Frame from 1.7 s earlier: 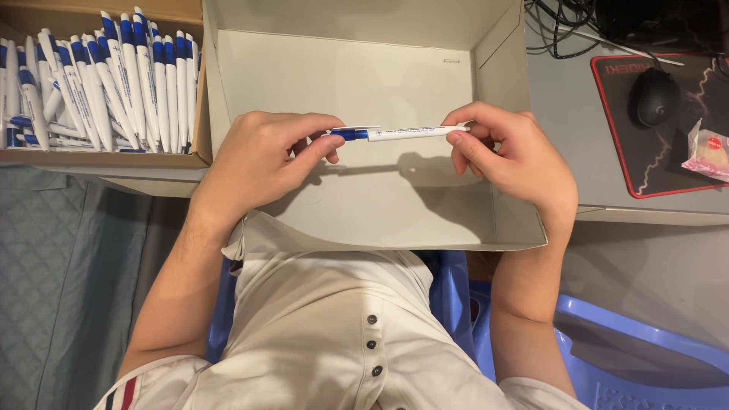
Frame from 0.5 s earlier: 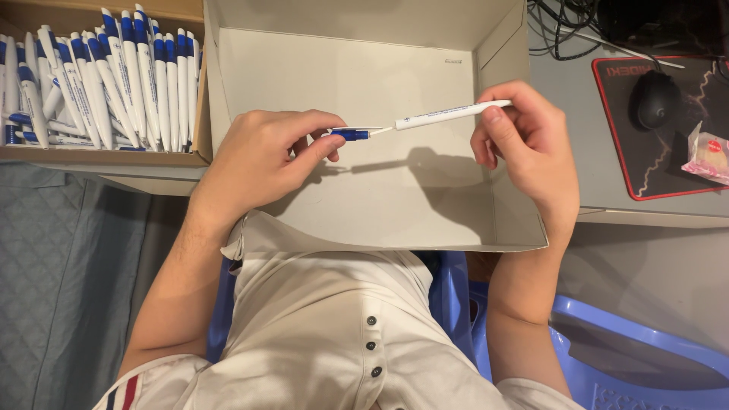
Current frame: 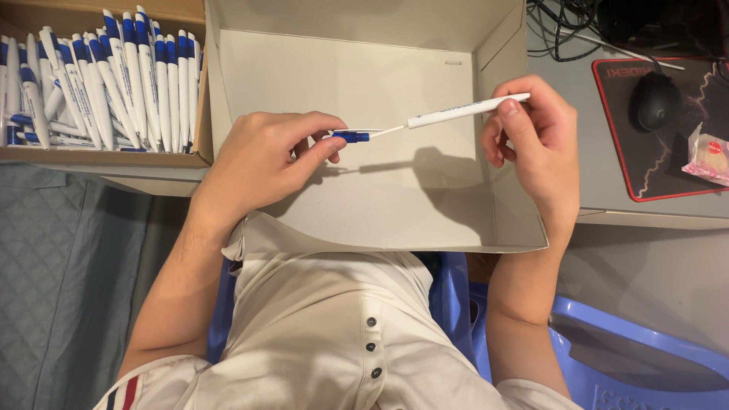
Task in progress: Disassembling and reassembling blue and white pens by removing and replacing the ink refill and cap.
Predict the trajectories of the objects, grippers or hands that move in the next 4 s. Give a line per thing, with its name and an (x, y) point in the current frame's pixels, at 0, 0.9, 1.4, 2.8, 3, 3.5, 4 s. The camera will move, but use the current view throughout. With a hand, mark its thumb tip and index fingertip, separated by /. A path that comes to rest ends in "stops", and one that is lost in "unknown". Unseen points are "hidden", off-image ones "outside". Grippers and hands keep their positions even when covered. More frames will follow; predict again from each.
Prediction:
blue pen cap with white clip: (351, 136) (352, 136) (352, 137) (291, 42) (281, 39) (269, 49) hidden
white pen barrel: (467, 109) (503, 105) (516, 100) (533, 98) (532, 98) (527, 99) (520, 97)
thin white ink refill: (390, 130) (409, 131) (421, 126) (431, 128) (431, 128) (425, 130) (417, 126)
left hand: (335, 140)/(348, 137) (337, 141)/(345, 142) (337, 142)/(345, 144) (266, 44)/(262, 37) (237, 29)/(234, 43) (231, 34)/(235, 49) (277, 50)/(268, 43)
right hand: (505, 100)/(490, 110) (542, 88)/(532, 109) (553, 88)/(541, 104) (574, 85)/(559, 111) (573, 87)/(560, 109) (569, 86)/(550, 107) (561, 87)/(543, 104)

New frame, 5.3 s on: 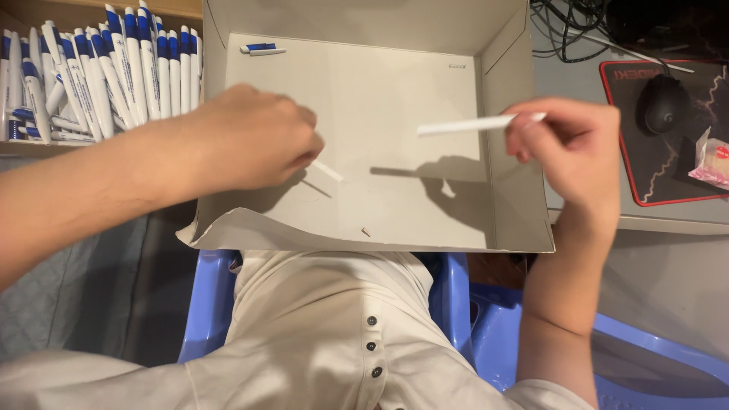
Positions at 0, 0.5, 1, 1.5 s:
white pen barrel: (481, 124) (471, 162) (459, 209) (443, 244)
thin white ink refill: (319, 165) (291, 187) (279, 212) hidden
left hand: (296, 147)/(276, 161) (254, 169)/(266, 186) (334, 222)/(335, 197) (358, 244)/(374, 240)
right hand: (522, 118)/(504, 128) (489, 166)/(481, 159) (481, 207)/(478, 206) (470, 245)/(469, 237)

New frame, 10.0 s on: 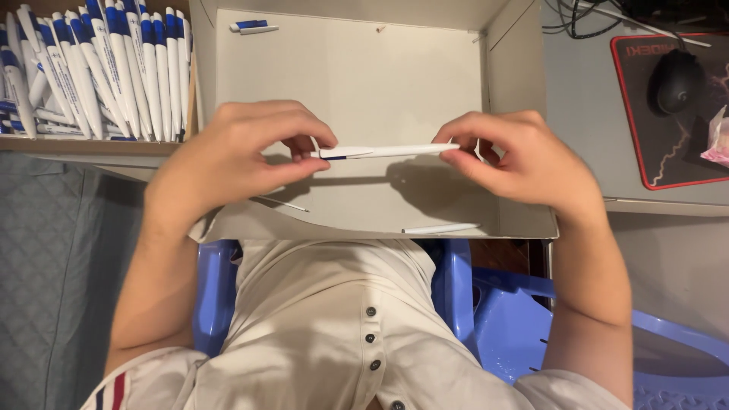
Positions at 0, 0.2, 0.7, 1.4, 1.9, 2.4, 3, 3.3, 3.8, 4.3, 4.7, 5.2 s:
blue and white pen: (385, 150) (389, 148) (392, 143) (390, 144) (395, 144) (395, 149) (391, 140) (389, 133) (389, 130) (390, 127) (392, 132) (393, 133)
left hand: (323, 164)/(329, 148) (331, 163)/(338, 151) (338, 155)/(348, 138) (335, 152)/(345, 136) (337, 152)/(346, 142) (338, 158)/(347, 153) (342, 156)/(352, 131) (336, 147)/(341, 133) (335, 144)/(344, 133) (336, 146)/(343, 125) (335, 152)/(340, 128) (336, 145)/(339, 142)
right hand: (448, 154)/(442, 149) (450, 145)/(446, 149) (444, 147)/(445, 157) (456, 133)/(459, 175) (456, 134)/(475, 175) (455, 137)/(479, 174) (453, 138)/(480, 172) (461, 125)/(484, 166) (457, 122)/(459, 149) (455, 125)/(460, 139) (459, 119)/(466, 154) (458, 121)/(464, 154)

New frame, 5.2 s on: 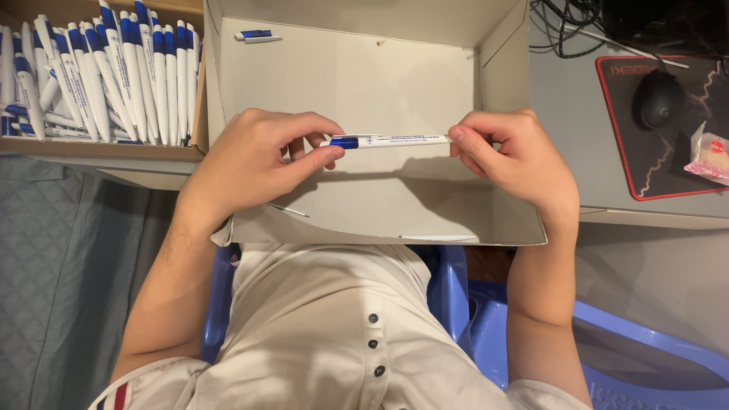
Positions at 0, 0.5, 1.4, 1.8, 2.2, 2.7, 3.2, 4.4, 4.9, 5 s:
left hand: (337, 151)/(340, 148) (337, 149)/(339, 151) (345, 172)/(328, 161) (339, 161)/(337, 154) (339, 156)/(333, 163) (337, 151)/(321, 175) (333, 149)/(332, 169) (338, 156)/(343, 150) stops
right hand: (453, 130)/(460, 162) (449, 138)/(455, 148) (449, 135)/(455, 159) (452, 130)/(466, 169) (449, 136)/(455, 160) (446, 140)/(453, 148) (444, 145)/(453, 148) (447, 141)/(451, 155) (444, 143)/(454, 147) (444, 142)/(453, 146)

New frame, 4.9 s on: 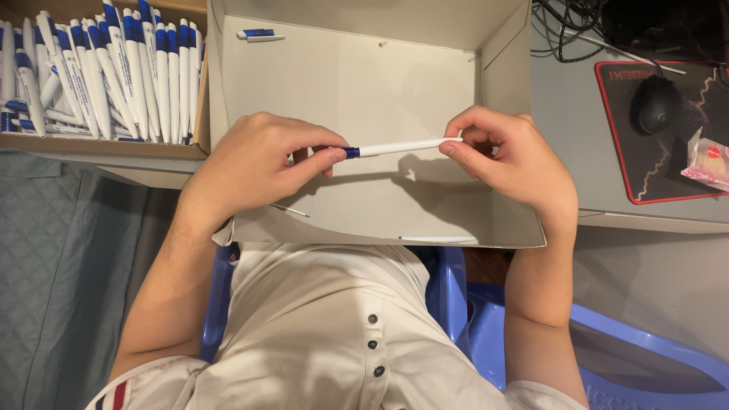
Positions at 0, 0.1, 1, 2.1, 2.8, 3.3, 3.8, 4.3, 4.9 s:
blue and white pen: (393, 147) (393, 146) (392, 147) (376, 141) (380, 145) stops
left hand: (339, 153)/(344, 157) (340, 151)/(345, 156) (340, 157)/(344, 148) (319, 146)/(324, 144) (323, 149)/(327, 148) stops
right hand: (445, 146)/(455, 149) (445, 145)/(454, 149) (447, 144)/(451, 156) stops

